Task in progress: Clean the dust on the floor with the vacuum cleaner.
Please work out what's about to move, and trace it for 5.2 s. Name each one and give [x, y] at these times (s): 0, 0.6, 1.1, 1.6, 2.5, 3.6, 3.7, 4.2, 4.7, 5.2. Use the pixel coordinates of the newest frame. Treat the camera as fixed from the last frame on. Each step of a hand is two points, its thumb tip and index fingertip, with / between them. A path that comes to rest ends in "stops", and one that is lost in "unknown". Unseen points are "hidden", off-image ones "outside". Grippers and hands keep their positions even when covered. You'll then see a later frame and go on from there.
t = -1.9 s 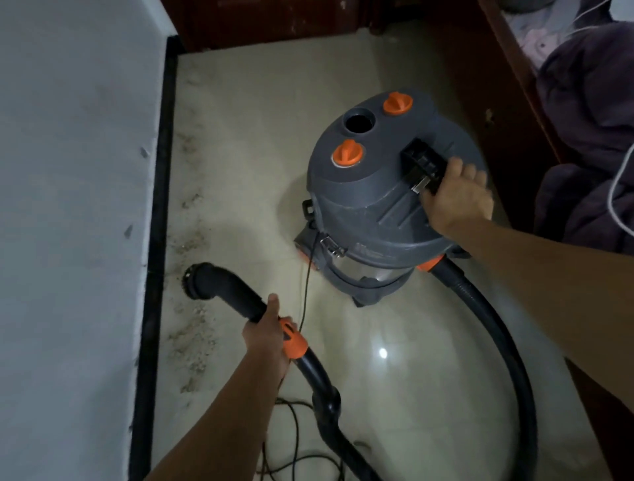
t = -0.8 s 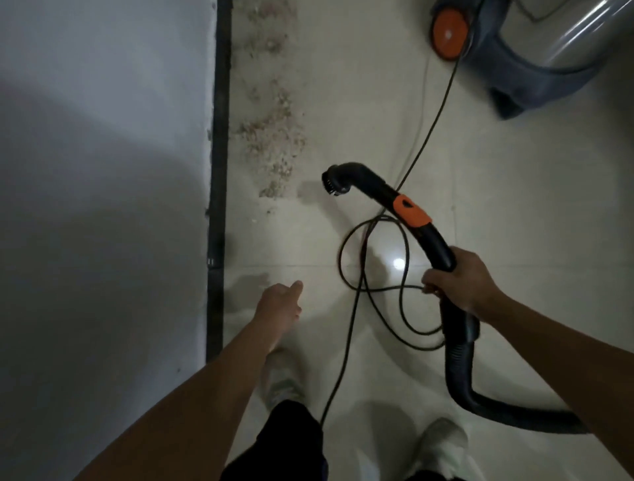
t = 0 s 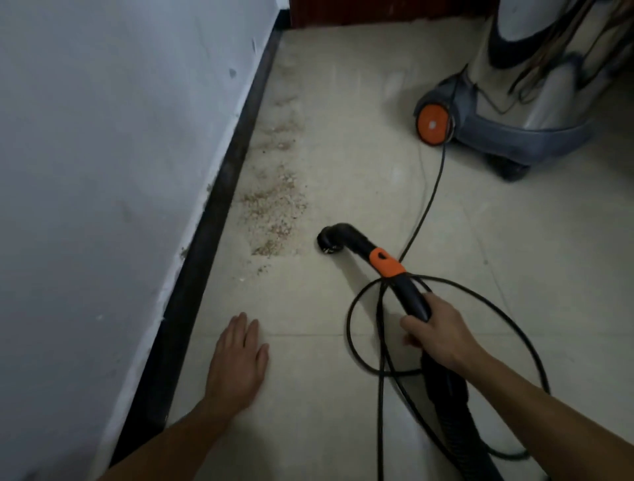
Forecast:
black vacuum hose wand with brush nozzle: [386, 263] [390, 251] [420, 179] [392, 273] [310, 273] [317, 317] [310, 321] [365, 246] [307, 246] [293, 229]
left hand: [264, 346]/[252, 338] [265, 332]/[254, 324] [270, 324]/[256, 316] [264, 334]/[250, 317] [253, 341]/[237, 325] [213, 401]/[207, 381] [215, 406]/[206, 382] [258, 325]/[238, 306] stops
right hand: [405, 324]/[409, 314] [410, 305]/[415, 298] [422, 224]/[430, 221] [423, 331]/[427, 323] [337, 324]/[341, 315] [365, 369]/[363, 355] [361, 376]/[358, 362] [386, 300]/[391, 293] [331, 295]/[339, 287] [313, 271]/[320, 263]

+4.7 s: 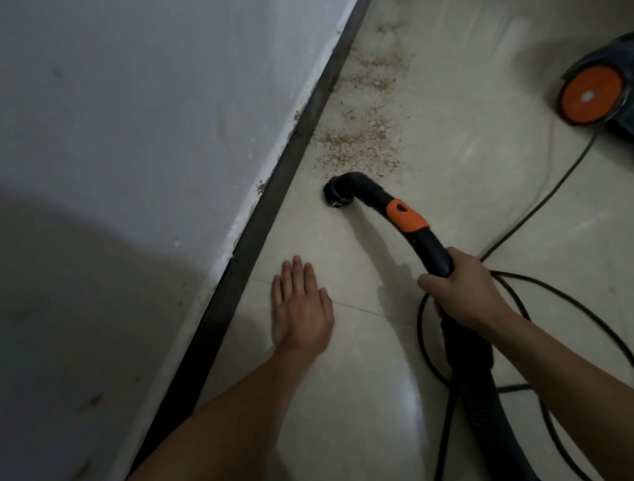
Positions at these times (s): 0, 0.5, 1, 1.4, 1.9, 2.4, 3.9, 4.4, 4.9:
black vacuum hose wand with brush nozzle: [406, 216] [391, 190] [367, 141] [365, 204] [510, 231] [452, 205] [393, 147] [380, 154] [503, 204]
left hand: [321, 289]/[304, 263] [321, 289]/[306, 263] [322, 289]/[306, 268] [319, 290]/[306, 269] [330, 262]/[318, 238] [336, 237]/[318, 218] stops
right hand: [421, 280]/[434, 275] [403, 246]/[413, 239] [370, 192]/[379, 187] [389, 263]/[398, 255] [506, 299]/[515, 295] [458, 269]/[466, 263] [408, 201]/[416, 194] [399, 207]/[406, 198] [522, 273]/[533, 267]

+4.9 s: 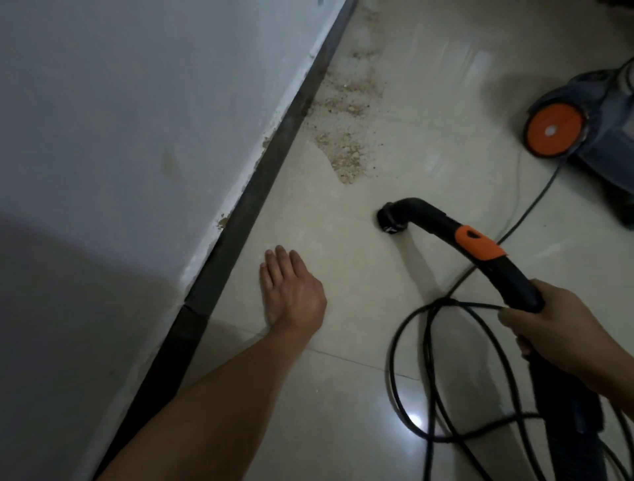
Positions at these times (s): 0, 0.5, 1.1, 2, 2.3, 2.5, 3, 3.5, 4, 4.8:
black vacuum hose wand with brush nozzle: [478, 244] [461, 178] [438, 124] [411, 119] [435, 193] [417, 168] [407, 167] [362, 106] [369, 90] [473, 166]
left hand: [308, 276]/[289, 251] [324, 214]/[303, 199] [324, 217]/[304, 202] [323, 214]/[303, 203] [324, 216]/[304, 202] [324, 216]/[304, 202] [324, 215]/[304, 202] [324, 211]/[303, 201] [324, 210]/[304, 203] [321, 218]/[306, 202]
right hand: [499, 317]/[511, 311] [464, 236]/[473, 229] [444, 174]/[453, 171] [420, 165]/[428, 159] [458, 252]/[470, 237] [434, 220]/[448, 208] [427, 220]/[440, 207] [374, 151]/[381, 143] [375, 131]/[382, 128] [492, 213]/[501, 211]

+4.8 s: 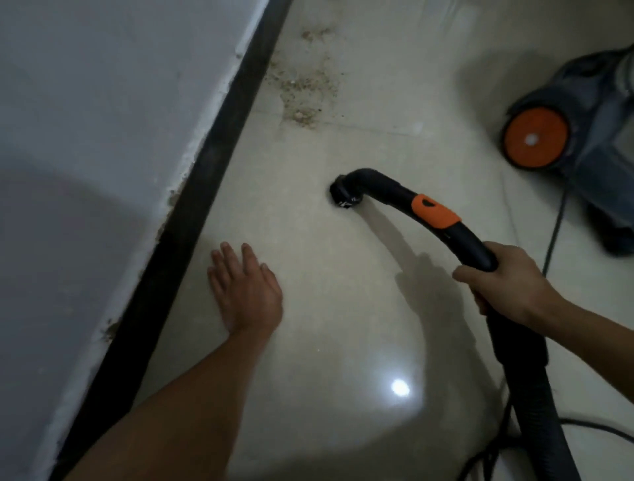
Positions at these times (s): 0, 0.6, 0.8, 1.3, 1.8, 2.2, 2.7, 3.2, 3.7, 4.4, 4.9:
black vacuum hose wand with brush nozzle: [435, 212] [443, 204] [464, 146] [405, 134] [400, 145] [394, 74] [385, 149] [362, 91] [352, 75] [322, 30] [321, 69]
left hand: [262, 273]/[244, 252] [300, 208]/[275, 200] [302, 209]/[277, 201] [308, 209]/[283, 202] [318, 198]/[294, 179] [296, 187]/[278, 169] [295, 188]/[278, 173] [295, 187]/[278, 171] stops
right hand: [456, 274]/[467, 272] [450, 257]/[454, 241] [461, 191]/[467, 184] [413, 185]/[417, 159] [411, 203]/[416, 173] [392, 119]/[402, 114] [401, 203]/[404, 180] [372, 145]/[381, 130] [359, 124]/[368, 115] [326, 76]/[335, 70] [341, 117]/[345, 105]

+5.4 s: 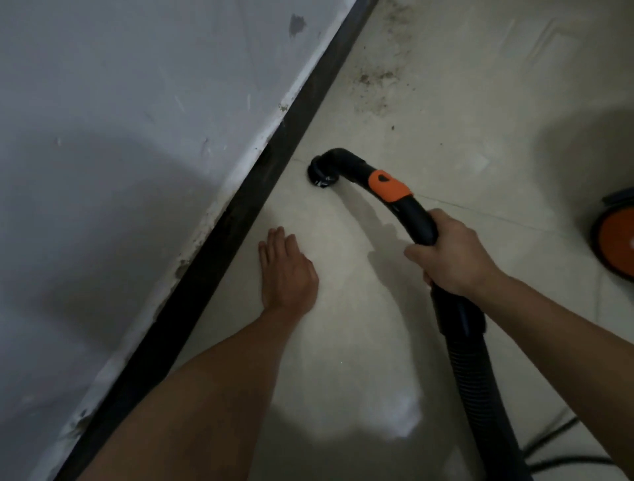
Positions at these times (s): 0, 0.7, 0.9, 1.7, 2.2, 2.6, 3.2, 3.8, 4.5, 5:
black vacuum hose wand with brush nozzle: [388, 186] [614, 353] [548, 307] [541, 135] [477, 154] [420, 148] [417, 108] [367, 153] outside [594, 412]
left hand: [299, 259]/[289, 238] [350, 267]/[328, 246] [350, 267]/[330, 246] [351, 263]/[328, 244] [350, 264]/[328, 245] [351, 263]/[329, 246] [352, 262]/[330, 245] [351, 265]/[331, 244] [353, 324]/[335, 290] [341, 358]/[331, 327]
right hand: [407, 249]/[416, 233] [613, 460]/outside [553, 398]/[574, 391] [523, 196]/[537, 193] [473, 214]/[488, 207] [432, 205]/[445, 196] [422, 159]/[435, 151] [384, 210]/[396, 196] outside outside

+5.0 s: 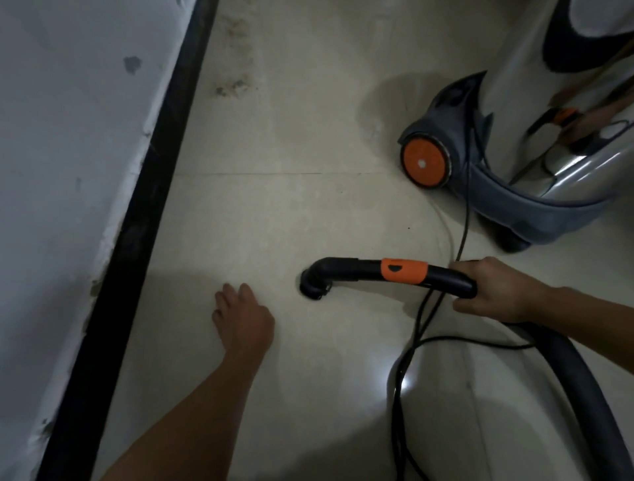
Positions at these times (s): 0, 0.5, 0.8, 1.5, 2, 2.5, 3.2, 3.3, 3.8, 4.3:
gray and orange canister vacuum cleaner: [530, 124] [530, 124] [530, 124] [530, 124] [530, 124] outside outside outside outside outside
black vacuum hose wand with brush nozzle: [403, 271] [541, 256] [474, 237] [402, 236] [605, 61] outside outside outside outside outside
left hand: [257, 310]/[244, 292] [307, 293]/[287, 274] [318, 285]/[295, 267] [324, 281]/[323, 293] outside/[488, 57] outside outside outside outside outside
right hand: [457, 308]/[458, 292] [568, 321]/[575, 312] [480, 294]/[490, 285] [444, 291]/[454, 279] outside outside outside outside outside outside

